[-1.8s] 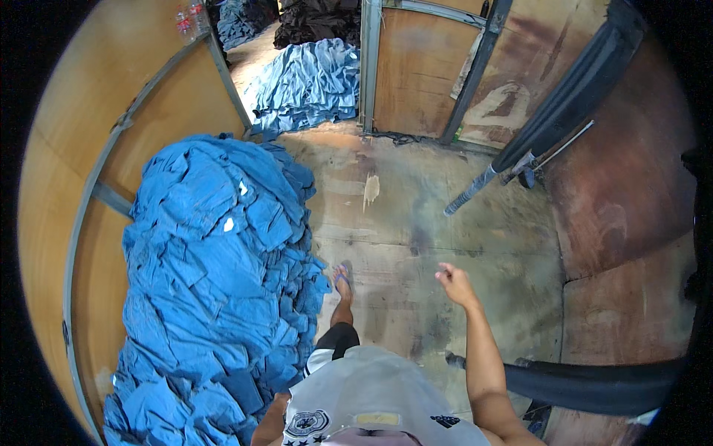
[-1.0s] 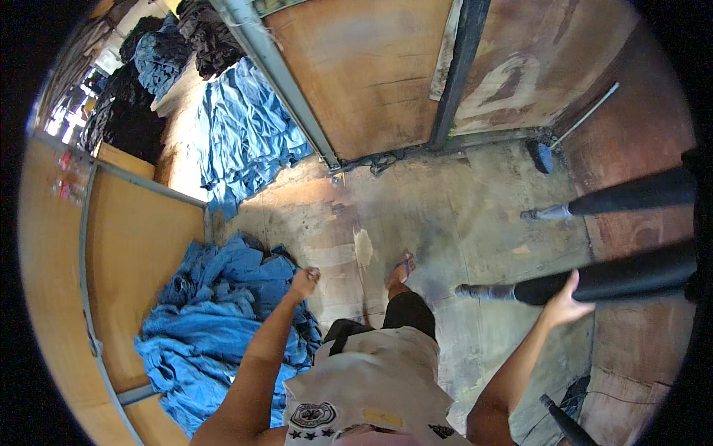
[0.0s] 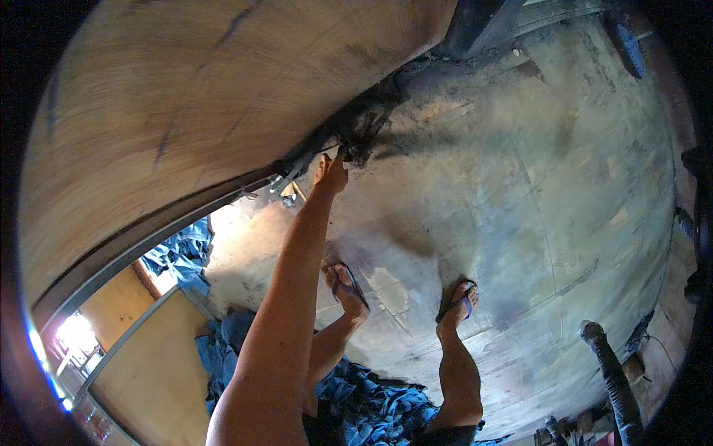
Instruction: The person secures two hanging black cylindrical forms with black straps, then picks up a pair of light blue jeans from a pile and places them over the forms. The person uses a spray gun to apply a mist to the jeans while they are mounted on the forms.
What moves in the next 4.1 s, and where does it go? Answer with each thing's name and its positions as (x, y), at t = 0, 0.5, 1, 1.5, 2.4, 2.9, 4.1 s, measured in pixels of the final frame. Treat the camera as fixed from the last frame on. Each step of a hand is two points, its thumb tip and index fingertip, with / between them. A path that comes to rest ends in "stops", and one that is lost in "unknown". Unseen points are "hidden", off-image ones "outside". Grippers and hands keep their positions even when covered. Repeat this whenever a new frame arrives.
long black rubber strap: (356, 145) (394, 212) (466, 211) (468, 169) (468, 169) (468, 169) (355, 184)
black rubber strap: (363, 128) (363, 128) (363, 128) (353, 153) (350, 170) (350, 170) hidden
black cylindrical form: (618, 390) (631, 381) (643, 369) (636, 369) hidden (627, 396) hidden
left hand: (343, 172)/(341, 156) (438, 273)/(434, 258) (487, 271)/(487, 264) (361, 162)/(350, 168) (373, 245)/(369, 241) (362, 204)/(351, 190) (244, 171)/(272, 166)

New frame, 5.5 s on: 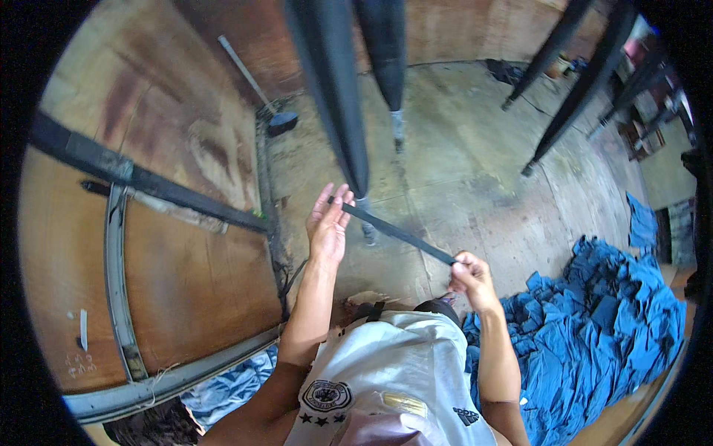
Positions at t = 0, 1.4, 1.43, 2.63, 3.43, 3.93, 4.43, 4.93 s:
long black rubber strap: (396, 232) (623, 225) (626, 224) (645, 173) (664, 111) (658, 77) (652, 61) (649, 51)
black cylindrical form: (582, 89) (582, 89) (582, 89) (582, 89) (647, 58) (656, 64) (655, 59) hidden
black cylindrical form: (551, 47) (551, 47) (551, 47) (551, 47) (655, 60) hidden hidden hidden
left hand: (341, 199)/(332, 184) (628, 202)/(627, 200) (638, 202)/(636, 201) unknown
right hand: (453, 265)/(453, 269) (647, 216)/(642, 214) (649, 213)/(644, 212) (656, 156)/(654, 158) (674, 97)/(673, 100) unknown

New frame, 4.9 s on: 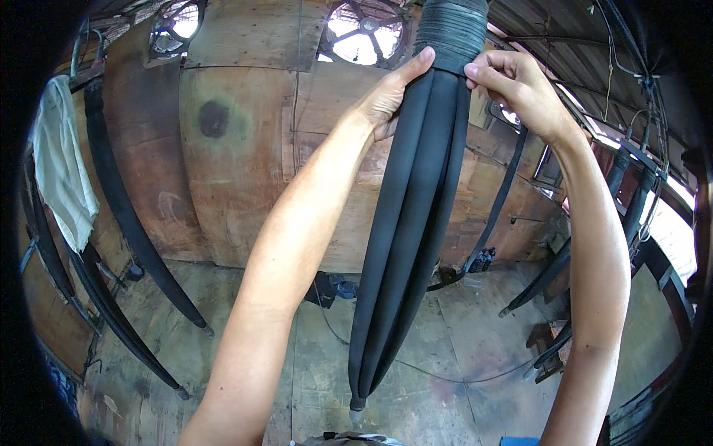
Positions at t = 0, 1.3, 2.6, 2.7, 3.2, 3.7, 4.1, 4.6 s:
long black rubber strap: (507, 184) (528, 180) (459, 160) (460, 161) (439, 201) (425, 174) (423, 149) (413, 152)
black cylindrical form: (414, 201) (427, 192) (392, 187) (400, 188) (478, 201) (472, 234) (461, 225) (459, 221)
black cylindrical form: hidden hidden hidden hidden (410, 138) (369, 171) (354, 172) (333, 178)
left hand: (425, 47)/(454, 76) (445, 61)/(467, 86) (402, 48)/(460, 76) (413, 50)/(461, 70) (498, 87)/(498, 105) (514, 96)/(482, 100) (493, 94)/(458, 84) (503, 105)/(463, 81)
right hand: (467, 71)/(473, 92) (513, 100)/(514, 117) (439, 85)/(433, 87) (443, 86)/(440, 90) (536, 48)/(534, 51) (405, 90)/(410, 86) (423, 110)/(421, 104) (447, 81)/(451, 77)

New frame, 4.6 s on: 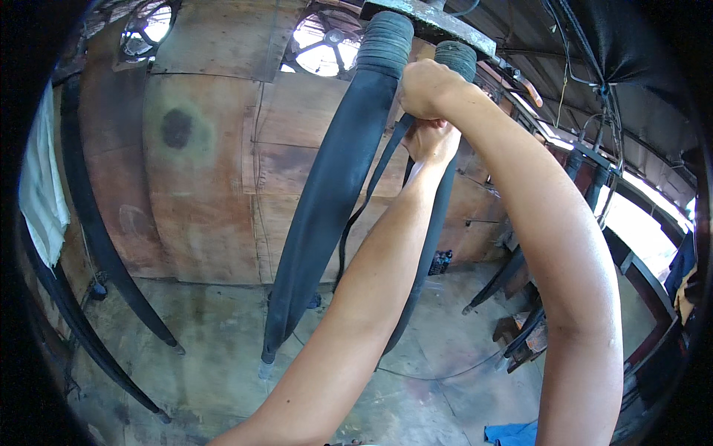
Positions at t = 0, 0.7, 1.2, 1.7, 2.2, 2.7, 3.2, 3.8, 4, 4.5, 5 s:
long black rubber strap: (382, 162) (522, 171) (540, 263) (504, 118) (445, 144) (436, 101) (420, 103) (402, 148) (422, 140) (512, 193) (550, 149)
black cylindrical form: (435, 217) (437, 227) (431, 220) (430, 203) (428, 187) (421, 189) (430, 204) (445, 221) (440, 225) (420, 224) (439, 216)
black cylindrical form: (332, 184) (361, 174) (356, 151) (357, 150) (373, 177) (350, 144) (349, 160) (351, 180) (346, 181) (341, 174) (355, 148)
left hand: (463, 118)/(427, 96) (479, 115)/(450, 115) (474, 115)/(454, 128) (468, 111)/(449, 123) (450, 105)/(441, 117) (439, 96)/(447, 104) (466, 115)/(456, 108) (476, 117)/(454, 106) (477, 110)/(463, 99) (468, 120)/(440, 119) (475, 120)/(455, 124)
right hand: (415, 98)/(418, 93) (524, 92)/(533, 109) (593, 154)/(598, 182) (522, 127)/(525, 141) (421, 95)/(415, 98) (399, 101)/(390, 98) (425, 90)/(432, 98) (418, 100)/(434, 101) (430, 87)/(439, 94) (501, 77)/(510, 81) (568, 161)/(572, 181)

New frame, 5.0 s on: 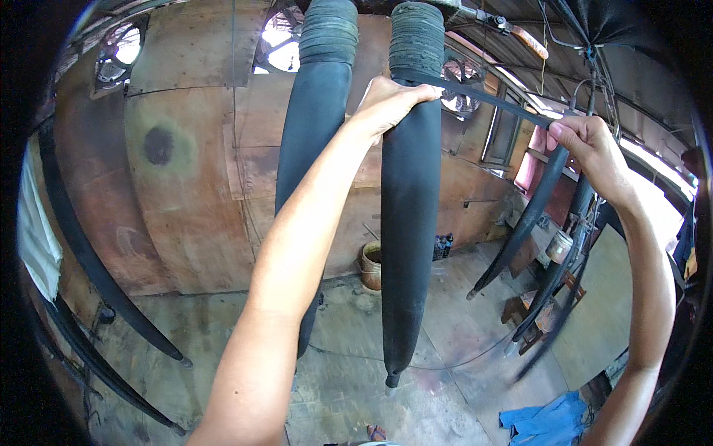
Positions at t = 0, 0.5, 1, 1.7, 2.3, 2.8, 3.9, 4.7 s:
long black rubber strap: (529, 116) (479, 88) (420, 140) (385, 82) (369, 113) (422, 81) (458, 100) (345, 191)
black cylindrical form: (410, 206) (406, 187) (386, 173) (391, 185) (421, 200) (404, 216) (403, 184) (387, 182)
black cylindrical form: (309, 145) (311, 136) (301, 130) (290, 145) (324, 176) (299, 182) (310, 132) (303, 138)
left hand: (437, 94)/(419, 102) (421, 89)/(417, 95) (405, 86)/(406, 98) (413, 81)/(411, 94) (441, 89)/(420, 82) (429, 87)/(390, 84) (415, 76)/(420, 88) (401, 73)/(413, 84)
right hand: (552, 128)/(561, 152) (506, 95)/(511, 109) (386, 82)/(382, 87) (449, 60)/(466, 84) (373, 81)/(389, 82) (387, 35)/(384, 49) (451, 90)/(458, 103) (441, 87)/(464, 102)

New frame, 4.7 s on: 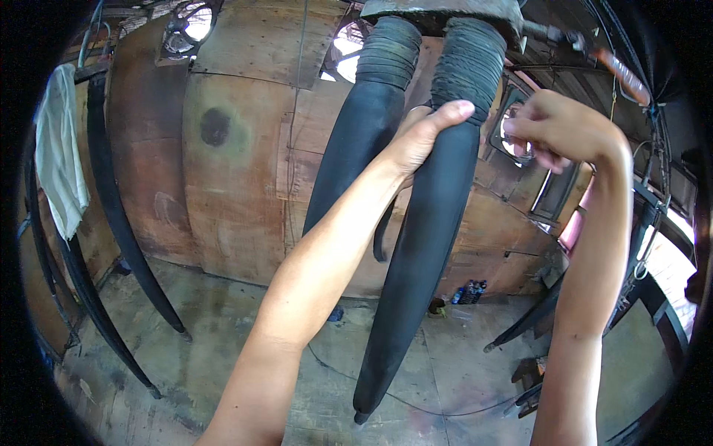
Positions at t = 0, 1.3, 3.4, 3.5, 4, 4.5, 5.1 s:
long black rubber strap: (384, 223) (494, 88) (490, 132) (470, 120) (448, 100) (411, 134) (413, 151)
black cylindrical form: (432, 223) (429, 251) (390, 218) (397, 221) (426, 218) (453, 233) (444, 239)
black cylindrical form: (351, 156) (336, 184) hidden hidden (374, 171) (355, 175) (361, 191)
left hand: (467, 105)/(478, 120) (487, 129)/(462, 126) (365, 55)/(458, 123) (370, 54)/(462, 124) (410, 66)/(481, 98) (491, 117)/(483, 122) (480, 133)/(456, 117)
right hand: (508, 128)/(529, 150) (523, 78)/(541, 118) (530, 159)/(528, 172) (497, 136)/(497, 147) (434, 116)/(413, 90) (470, 91)/(480, 108) (429, 111)/(447, 115)

